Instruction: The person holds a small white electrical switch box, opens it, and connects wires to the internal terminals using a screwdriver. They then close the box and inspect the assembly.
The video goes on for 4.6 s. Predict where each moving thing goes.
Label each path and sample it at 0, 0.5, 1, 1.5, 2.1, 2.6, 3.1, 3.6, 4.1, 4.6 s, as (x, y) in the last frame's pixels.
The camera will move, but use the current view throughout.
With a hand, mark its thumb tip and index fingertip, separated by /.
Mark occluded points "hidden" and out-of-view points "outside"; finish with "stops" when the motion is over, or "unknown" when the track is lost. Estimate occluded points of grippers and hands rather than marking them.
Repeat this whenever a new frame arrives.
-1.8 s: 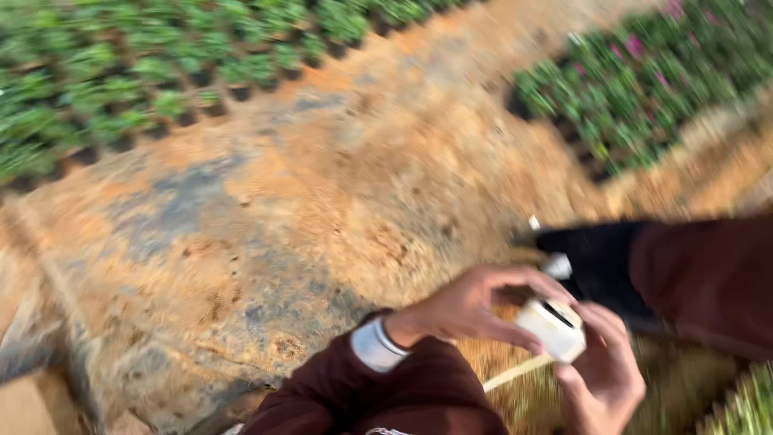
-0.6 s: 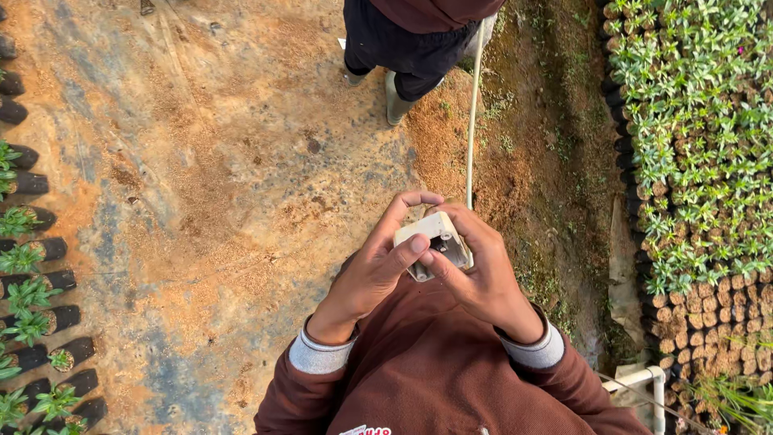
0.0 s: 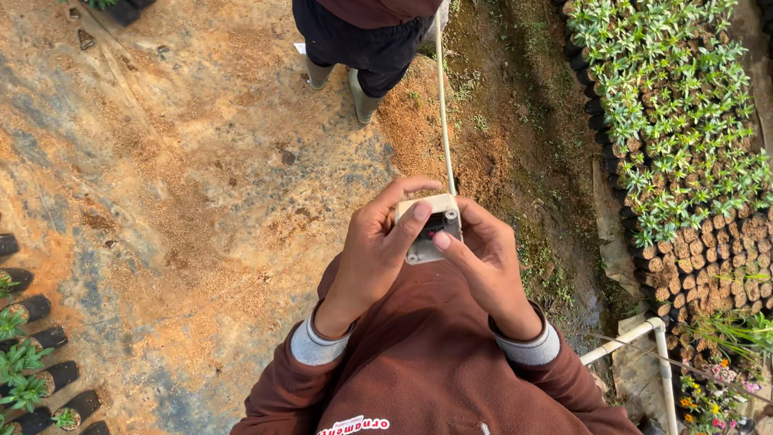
small white electrical switch box: (429, 227) (436, 243) (420, 262) (423, 258) (428, 306) (404, 322) (399, 339) (415, 349) (428, 350) (431, 353)
left hand: (427, 206)/(439, 193) (449, 217)/(445, 214) (432, 240)/(435, 232) (397, 261)/(405, 229) (412, 318)/(416, 270) (390, 345)/(387, 303) (387, 354)/(378, 324) (405, 362)/(397, 337) (421, 359)/(408, 340) (422, 362)/(410, 343)
right hand: (437, 237)/(431, 203) (416, 264)/(416, 225) (397, 277)/(398, 249) (399, 269)/(417, 229) (431, 321)/(448, 274) (413, 347)/(424, 289) (419, 366)/(419, 302) (435, 362)/(429, 316) (435, 376)/(440, 318) (435, 379)/(441, 321)

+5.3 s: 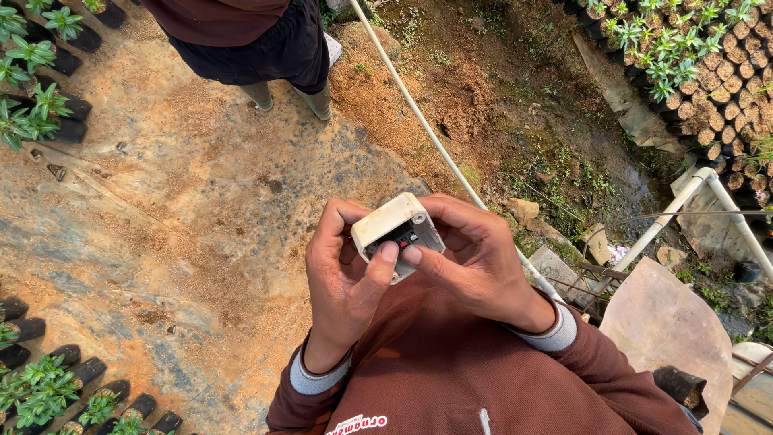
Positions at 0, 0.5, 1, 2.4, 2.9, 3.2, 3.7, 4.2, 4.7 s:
small white electrical switch box: (397, 234) (401, 226) (400, 226) (398, 229) (405, 286) (392, 325) (384, 317) (377, 287) (400, 289)
left hand: (391, 244)/(376, 226) (397, 238)/(379, 222) (397, 238)/(383, 213) (395, 240)/(383, 223) (412, 282)/(394, 246) (383, 300)/(381, 295) (386, 302)/(370, 279) (385, 289)/(372, 247) (400, 298)/(390, 252)
right hand: (409, 256)/(400, 207) (420, 246)/(404, 193) (425, 238)/(413, 195) (422, 240)/(411, 200) (418, 284)/(426, 244) (400, 317)/(415, 291) (404, 311)/(405, 279) (411, 294)/(396, 247) (421, 298)/(415, 249)

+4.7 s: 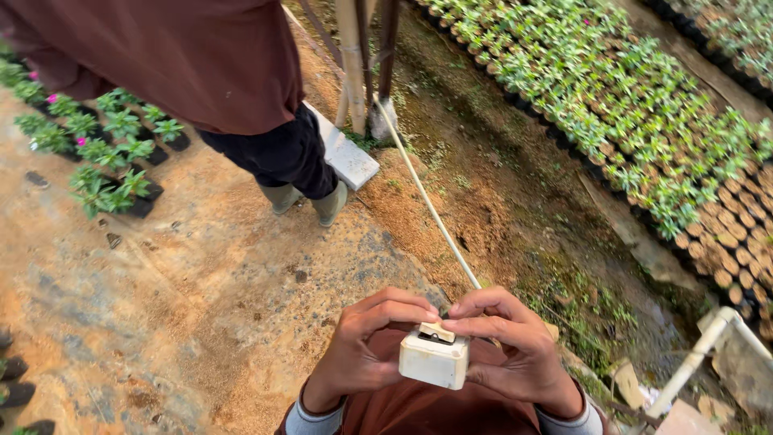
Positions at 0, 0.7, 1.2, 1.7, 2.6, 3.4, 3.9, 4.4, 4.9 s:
small white electrical switch box: (435, 356) (375, 364) outside outside outside outside outside outside outside
left hand: (434, 364)/(430, 319) outside outside outside outside outside outside outside outside
right hand: (450, 371)/(448, 323) (364, 292)/(338, 295) outside outside outside unknown

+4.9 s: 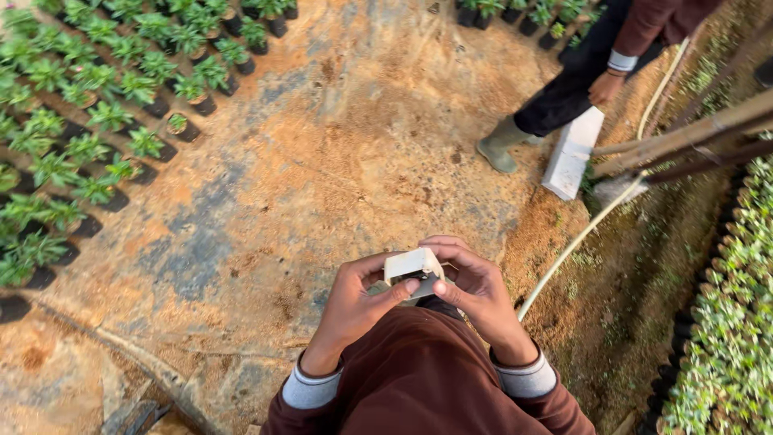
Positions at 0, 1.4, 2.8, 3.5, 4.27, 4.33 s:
small white electrical switch box: (413, 272) (389, 266) (338, 316) (374, 276) (359, 278) (358, 279)
left hand: (417, 286)/(418, 265) (392, 272)/(382, 258) (337, 321)/(325, 314) (378, 273)/(375, 264) (362, 275)/(359, 264) (360, 275)/(358, 264)
right hand: (435, 288)/(427, 256) (507, 174)/(490, 164) (329, 290)/(317, 301) (363, 260)/(352, 260) (357, 258)/(345, 257) (357, 257)/(345, 258)

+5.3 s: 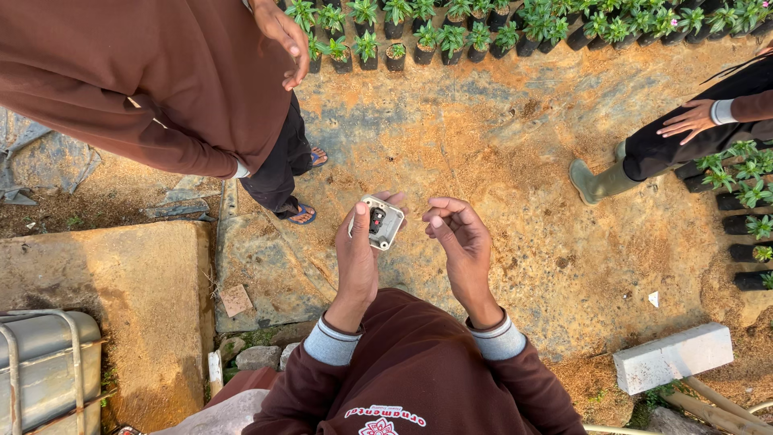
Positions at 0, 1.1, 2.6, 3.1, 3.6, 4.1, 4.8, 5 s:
small white electrical switch box: (378, 222) (413, 240) (506, 243) (566, 240) (557, 223) (554, 216) (470, 228) outside
left hand: (357, 205)/(387, 194) (389, 220)/(416, 191) (398, 192)/(468, 182) (498, 225)/(521, 203) (508, 224)/(525, 196) (506, 211)/(525, 187) (437, 147)/(518, 126) (436, 155)/(500, 155)
right hand: (433, 221)/(432, 202) (440, 256)/(431, 228) (495, 273)/(519, 213) (629, 243)/(554, 199) (623, 218)/(542, 179) (622, 211)/(542, 180) (448, 262)/(484, 200) (699, 293)/(772, 266)

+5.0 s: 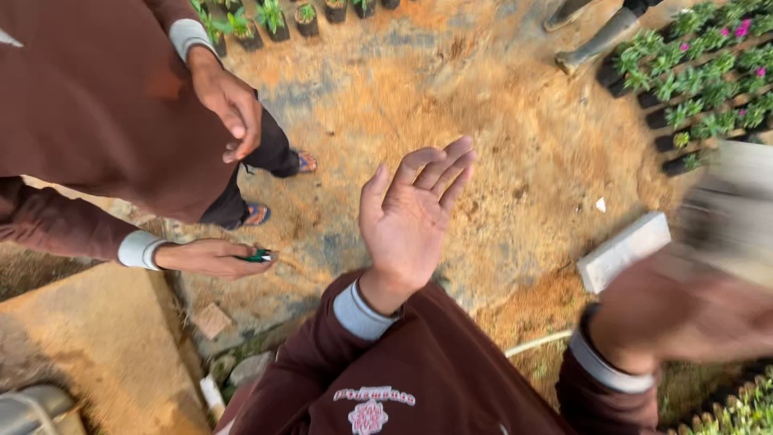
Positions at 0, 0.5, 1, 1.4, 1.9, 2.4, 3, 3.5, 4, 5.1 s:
small white electrical switch box: (728, 211) (645, 219) (587, 225) (594, 208) (592, 206) (599, 198) (710, 210) outside outside outside
green lighter: (255, 255) (255, 255) (255, 255) (255, 255) (397, 167) (426, 168) (746, 181) outside outside outside
left hand: (384, 166)/(437, 158) (393, 181)/(443, 182) (439, 235)/(454, 227) (383, 189)/(384, 150) (391, 174)/(386, 159) (419, 173)/(413, 159) (692, 214)/(701, 190) outside outside outside
right hand: (598, 239)/(640, 208) (528, 267)/(577, 241) (648, 246)/(589, 185) (660, 217)/(576, 167) (664, 214)/(572, 165) (660, 205)/(586, 161) (756, 229)/(722, 194) outside outside outside

